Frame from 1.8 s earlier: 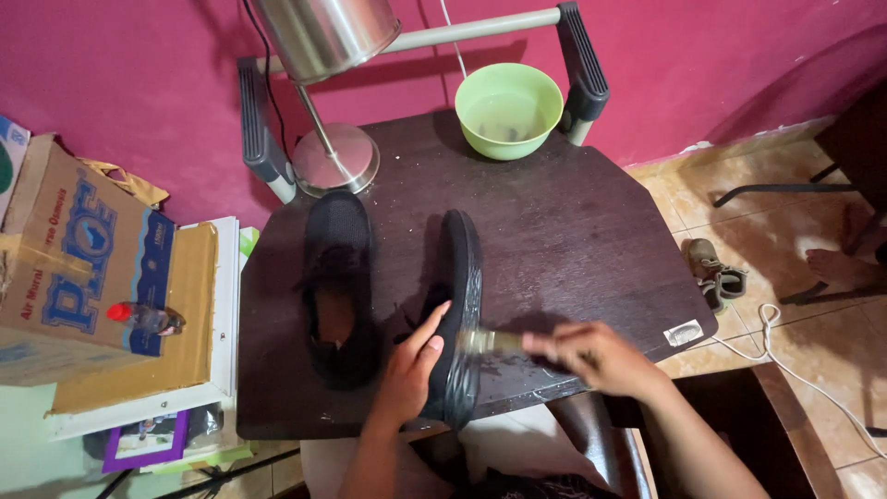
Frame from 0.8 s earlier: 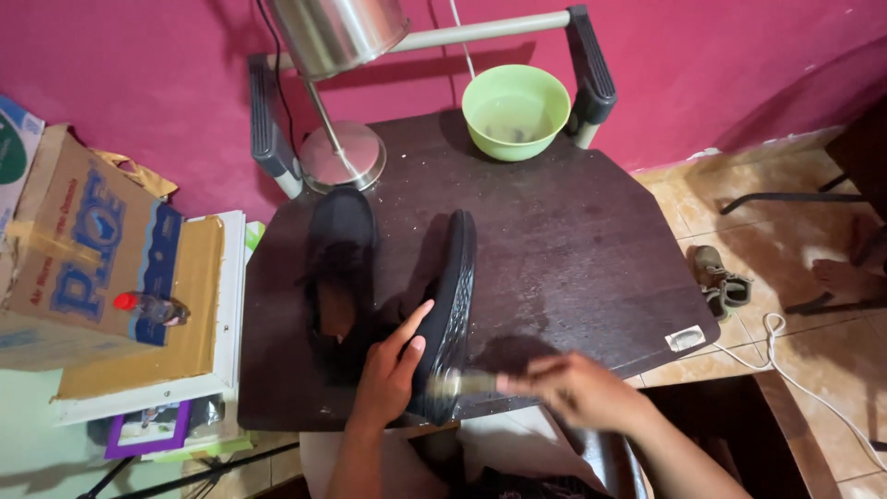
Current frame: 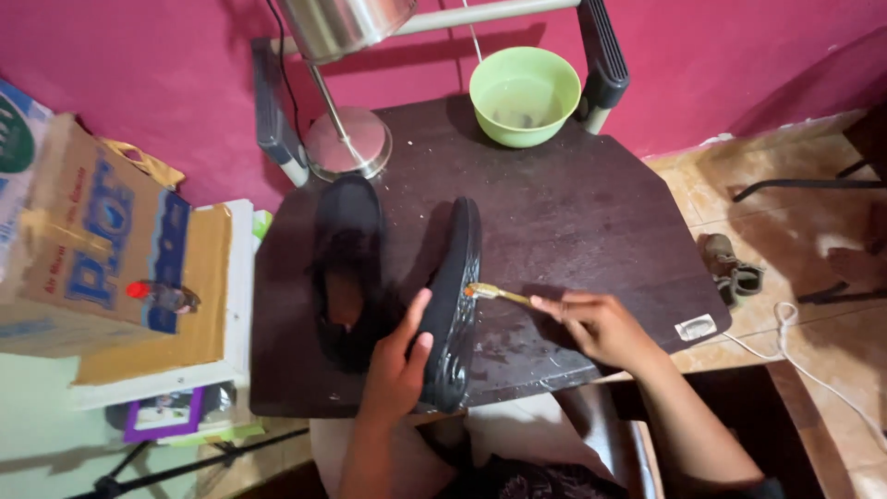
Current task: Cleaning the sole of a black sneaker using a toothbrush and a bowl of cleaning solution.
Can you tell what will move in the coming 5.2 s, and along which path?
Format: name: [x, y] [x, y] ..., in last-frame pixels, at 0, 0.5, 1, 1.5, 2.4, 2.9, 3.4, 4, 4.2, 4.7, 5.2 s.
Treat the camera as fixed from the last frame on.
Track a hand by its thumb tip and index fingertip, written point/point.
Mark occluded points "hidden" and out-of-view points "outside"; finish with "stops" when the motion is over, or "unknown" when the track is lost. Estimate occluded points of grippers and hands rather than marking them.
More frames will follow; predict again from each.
black sneaker: [450, 302] [451, 308] [456, 308] [460, 292] [461, 281] [457, 285] [448, 289] stops
yellowish toothbrush: [513, 297] [514, 274] [498, 312] [495, 343] [503, 366] [511, 348] stops
left hand: [425, 336]/[428, 296] [424, 335]/[434, 301] [426, 333]/[437, 302] [434, 314]/[451, 294] [446, 320]/[457, 290] [443, 335]/[455, 292] [443, 348]/[455, 295] [451, 345]/[447, 280] [453, 343]/[448, 279] [450, 346]/[447, 284] [448, 342]/[434, 272]
right hand: [556, 332]/[541, 328] [565, 305]/[526, 288] [564, 319]/[520, 307] [562, 351]/[534, 353] [575, 372]/[531, 362] [573, 374]/[530, 362] [569, 382]/[525, 373] [582, 372]/[537, 365] [584, 373]/[539, 365] [579, 378]/[538, 376] [560, 364]/[538, 369]

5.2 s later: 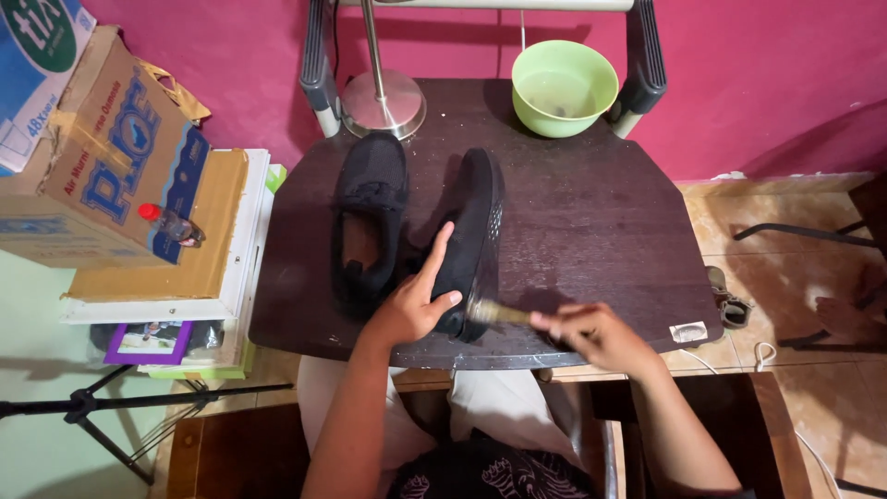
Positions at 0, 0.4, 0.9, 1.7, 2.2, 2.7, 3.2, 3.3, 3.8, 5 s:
black sneaker: [468, 243] [467, 265] [451, 294] [442, 310] [435, 312] stops
yellowish toothbrush: [514, 316] [512, 305] [499, 315] [515, 284] [521, 264] [519, 238] [514, 256] [510, 249] [520, 229] [521, 229]
left hand: [458, 294]/[454, 225] [452, 315]/[453, 238] [416, 338]/[436, 278] [416, 338]/[433, 297] [405, 331]/[417, 295] stops
right hand: [558, 334]/[537, 335] [562, 321]/[548, 327] [555, 318]/[529, 313] [567, 300]/[555, 310] [557, 288]/[536, 269] [557, 267]/[538, 256] [552, 273]/[529, 255] [549, 267]/[529, 251] [552, 252]/[535, 232] [553, 257]/[535, 238]

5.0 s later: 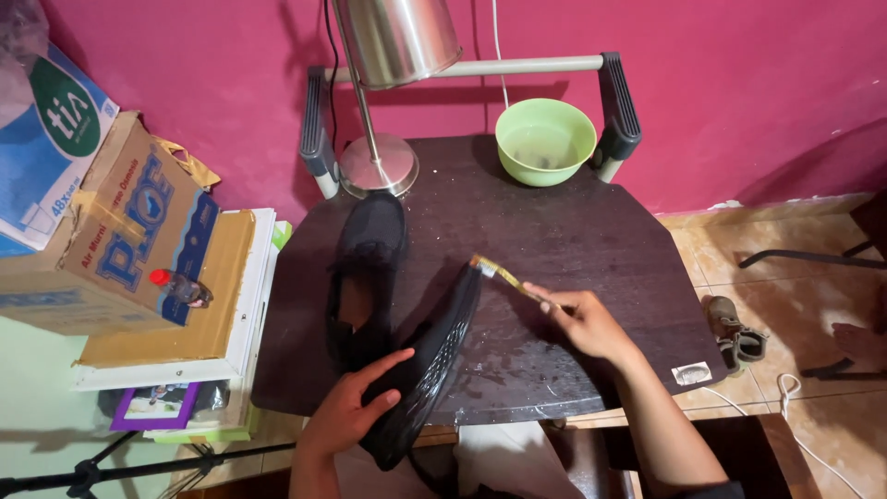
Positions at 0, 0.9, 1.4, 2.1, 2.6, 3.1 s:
yellowish toothbrush: [511, 280] [509, 283] [512, 292] [493, 317] [494, 341] [475, 380]
right hand: [544, 306]/[526, 287] [557, 318]/[523, 301] [563, 339]/[533, 330] [546, 368]/[508, 344] [540, 396]/[502, 371] [522, 429]/[522, 428]

